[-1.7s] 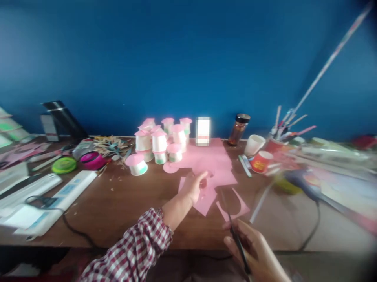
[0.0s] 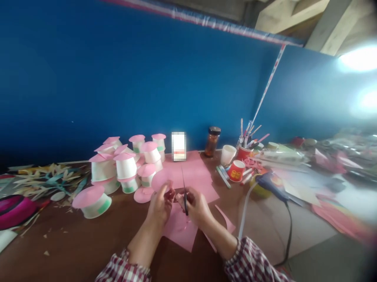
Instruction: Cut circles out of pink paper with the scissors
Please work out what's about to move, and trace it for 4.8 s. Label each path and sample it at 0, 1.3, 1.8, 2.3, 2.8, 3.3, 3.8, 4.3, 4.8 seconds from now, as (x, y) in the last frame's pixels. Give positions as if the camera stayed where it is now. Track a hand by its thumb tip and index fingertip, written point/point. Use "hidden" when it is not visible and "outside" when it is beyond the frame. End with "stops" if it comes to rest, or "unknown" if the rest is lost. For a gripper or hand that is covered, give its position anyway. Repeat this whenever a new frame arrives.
pink paper circle: (164, 180) (168, 187) stops
left hand: (172, 182)/(169, 185) (177, 184)/(177, 188) (180, 184)/(181, 191) stops
right hand: (178, 197)/(179, 197) (181, 206)/(180, 202) (180, 203)/(180, 201) (180, 203)/(179, 202) (181, 202)/(183, 205) (180, 202)/(184, 208) (180, 203)/(184, 207) (180, 202)/(183, 205) (179, 204)/(181, 206)

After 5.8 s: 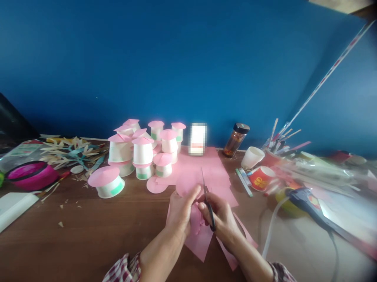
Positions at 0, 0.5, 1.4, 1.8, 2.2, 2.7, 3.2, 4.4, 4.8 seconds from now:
left hand: (201, 185)/(200, 193) (200, 184)/(197, 191) (202, 184)/(196, 188) (201, 185)/(197, 188) (200, 184)/(196, 186) (203, 185)/(199, 191) (201, 185)/(197, 188) stops

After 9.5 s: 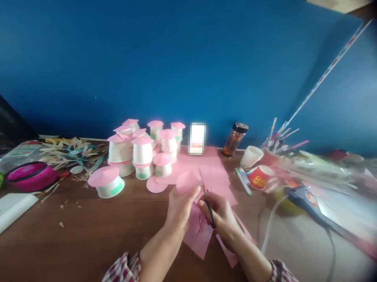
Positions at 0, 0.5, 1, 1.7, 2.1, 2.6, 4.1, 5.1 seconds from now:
pink paper circle: (188, 182) (188, 181) (189, 182) (188, 182) (189, 181) (189, 180) (187, 181) (143, 187)
left hand: (202, 185)/(199, 186) (201, 184)/(199, 182) (203, 185)/(202, 185) (199, 184)/(196, 186) (203, 186)/(199, 188) (200, 185)/(197, 188) (193, 181)/(192, 185) (144, 188)/(139, 182)
right hand: (196, 204)/(202, 209) (196, 205)/(203, 211) (196, 204)/(199, 207) (197, 204)/(203, 209) (197, 203)/(201, 208) (197, 203)/(205, 210) (204, 192)/(206, 202) (203, 196)/(202, 200)

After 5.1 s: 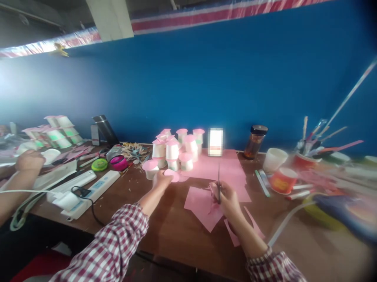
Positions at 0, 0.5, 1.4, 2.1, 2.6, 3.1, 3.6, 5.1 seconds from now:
black-handled scissors: (219, 186) (218, 186) (218, 186) (222, 184) (233, 181) (240, 180) (237, 181) (233, 181)
pink paper circle: (171, 175) (176, 166) (179, 178) (184, 175) stops
small pink paper sheet: hidden hidden hidden hidden hidden (188, 213) (185, 215) (209, 173)
curled pink paper offcut: (211, 199) (211, 199) (211, 199) (213, 191) (217, 192) stops
left hand: (173, 177)/(170, 173) (182, 170)/(176, 173) (178, 179)/(177, 177) unknown
right hand: (211, 183)/(212, 188) (212, 183)/(212, 189) (210, 185)/(211, 189) (214, 182)/(215, 187) (226, 176)/(227, 186) (234, 175)/(233, 186) (231, 176)/(231, 186) (223, 179)/(228, 179)

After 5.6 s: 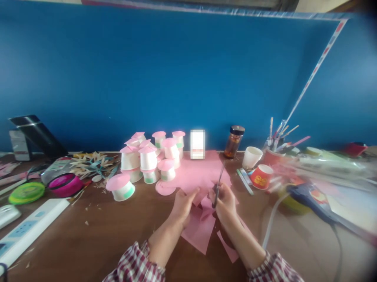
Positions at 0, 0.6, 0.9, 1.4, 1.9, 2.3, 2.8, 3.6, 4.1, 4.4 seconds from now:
black-handled scissors: (217, 189) (203, 197) (202, 199) (202, 198) stops
small pink paper sheet: (193, 183) (185, 178) stops
left hand: (201, 187)/(201, 187) (189, 181)/(189, 185) (190, 182)/(190, 189) (190, 181)/(189, 189) (191, 180)/(189, 187) (193, 182)/(191, 191) (195, 183)/(194, 191) (193, 182)/(190, 190) (197, 184)/(196, 188) (197, 183)/(194, 192)
right hand: (208, 189)/(212, 185) (195, 200)/(195, 202) (196, 201)/(196, 203) (195, 201)/(197, 205) (195, 201)/(196, 206) (196, 200)/(199, 206) stops

